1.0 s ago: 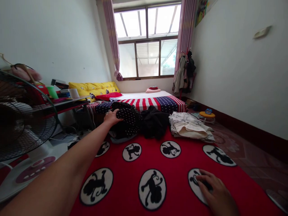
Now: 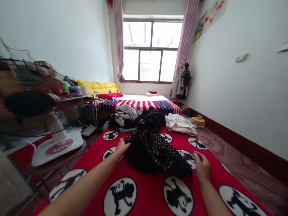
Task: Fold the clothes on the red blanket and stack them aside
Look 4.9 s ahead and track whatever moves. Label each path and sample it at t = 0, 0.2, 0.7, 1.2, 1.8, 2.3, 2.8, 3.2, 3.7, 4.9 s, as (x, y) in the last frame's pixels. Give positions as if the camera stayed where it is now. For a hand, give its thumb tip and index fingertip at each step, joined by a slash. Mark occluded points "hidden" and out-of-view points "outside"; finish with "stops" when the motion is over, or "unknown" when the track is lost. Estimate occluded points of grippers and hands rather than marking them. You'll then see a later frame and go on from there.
black dress with polka-dot sleeves: (148, 140) (152, 152) (149, 153) (143, 163) (168, 159) (166, 160) (168, 157) (148, 161) (155, 165) (153, 159)
right hand: (195, 152)/(194, 151) (193, 150)/(191, 151) (149, 146)/(156, 134) (130, 208)/(118, 212) (187, 156)/(192, 149) (173, 162)/(174, 157) (185, 159)/(181, 155) (175, 164)/(171, 158) (176, 165)/(172, 160) (173, 129)/(178, 124)

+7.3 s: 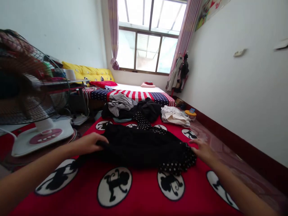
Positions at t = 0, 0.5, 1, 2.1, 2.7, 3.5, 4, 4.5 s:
black dress with polka-dot sleeves: (142, 147) (135, 148) (137, 134) (138, 137) (140, 137) (144, 140) (147, 141) (141, 145)
left hand: (104, 141)/(108, 139) (114, 175)/(131, 159) (130, 119)/(133, 116) (139, 138)/(138, 130) (141, 141)/(139, 129) (140, 142)/(141, 130) (137, 141)/(142, 133) (114, 147)/(121, 144)
right hand: (194, 143)/(190, 141) (173, 170)/(172, 165) (165, 122)/(163, 122) (161, 141)/(162, 142) (163, 123)/(165, 122) (178, 143)/(174, 142) (183, 149)/(178, 141) (165, 150)/(155, 144)

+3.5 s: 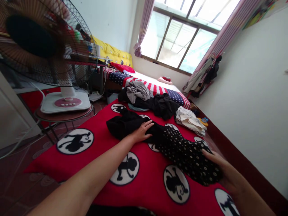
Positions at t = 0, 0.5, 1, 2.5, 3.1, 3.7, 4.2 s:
black dress with polka-dot sleeves: (158, 136) (160, 137) (155, 140) (143, 158) (146, 144) stops
left hand: (151, 135)/(156, 124) (149, 134)/(157, 127) (129, 133)/(136, 132) (121, 146)/(130, 139) (147, 127)/(149, 119) (145, 135)/(144, 126) (150, 154)/(153, 143)
right hand: (200, 151)/(192, 149) (197, 157)/(193, 148) (178, 152)/(168, 143) (194, 167)/(194, 164) (187, 134)/(190, 129) (208, 167)/(208, 168) (182, 187)/(180, 173)

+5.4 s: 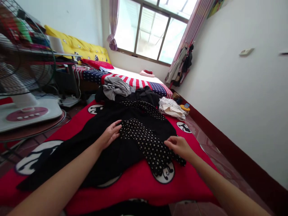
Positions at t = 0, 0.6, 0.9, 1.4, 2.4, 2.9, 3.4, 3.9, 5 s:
black dress with polka-dot sleeves: (122, 143) (123, 138) (123, 132) (125, 139) (129, 142) (131, 143) (131, 141) (137, 139) (129, 139)
left hand: (121, 125)/(121, 121) (123, 128)/(119, 121) (134, 135)/(131, 138) (136, 145)/(135, 145) (135, 124)/(138, 117) (133, 118)/(134, 111) (130, 111)/(125, 104) (158, 96)/(159, 86) (146, 121)/(152, 117)
right hand: (164, 140)/(166, 143) (168, 119)/(169, 113) (163, 140)/(165, 136) (189, 155)/(187, 151) (162, 166)/(162, 163) (159, 180)/(158, 172) (159, 172)/(154, 157) (160, 135)/(161, 125) (159, 124)/(155, 120)

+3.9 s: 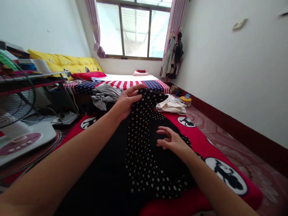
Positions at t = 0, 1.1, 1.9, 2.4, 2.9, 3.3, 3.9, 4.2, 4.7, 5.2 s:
black dress with polka-dot sleeves: (128, 153) (125, 151) (126, 148) (131, 149) (126, 151) (126, 150) (128, 149) (127, 151) (122, 149) (119, 147)
left hand: (143, 98)/(144, 86) (140, 127)/(146, 121) (143, 141)/(148, 138) (144, 122)/(143, 123) (144, 137)/(148, 132) (146, 144)/(148, 138) (140, 126)/(141, 125) (146, 125)/(146, 121) (155, 142)/(155, 134) (140, 167)/(141, 152)
right hand: (157, 141)/(157, 127) (156, 126)/(152, 122) (158, 130)/(161, 135) (156, 118)/(157, 122) (162, 136)/(159, 133) (162, 144)/(162, 146) (156, 123)/(156, 125) (158, 123)/(157, 120) (173, 135)/(170, 135) (201, 167)/(198, 163)

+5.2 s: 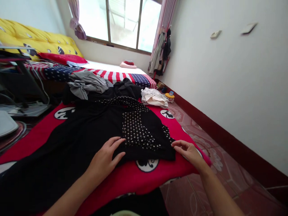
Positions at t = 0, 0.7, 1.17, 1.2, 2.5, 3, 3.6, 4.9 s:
black dress with polka-dot sleeves: (101, 135) (106, 141) (107, 140) (107, 140) (116, 133) (112, 133) stops
left hand: (123, 151)/(124, 139) (17, 209)/(40, 189) outside/(5, 186) outside/(3, 186) (42, 139)/(36, 135) (96, 164)/(102, 153) (120, 140)/(120, 139) (122, 141)/(121, 140)
right hand: (173, 147)/(171, 145) (171, 150)/(170, 148) (119, 151)/(110, 146) (119, 151)/(110, 146) (124, 136)/(124, 136) (114, 163)/(109, 156) (115, 164)/(110, 159) (155, 144)/(154, 140)

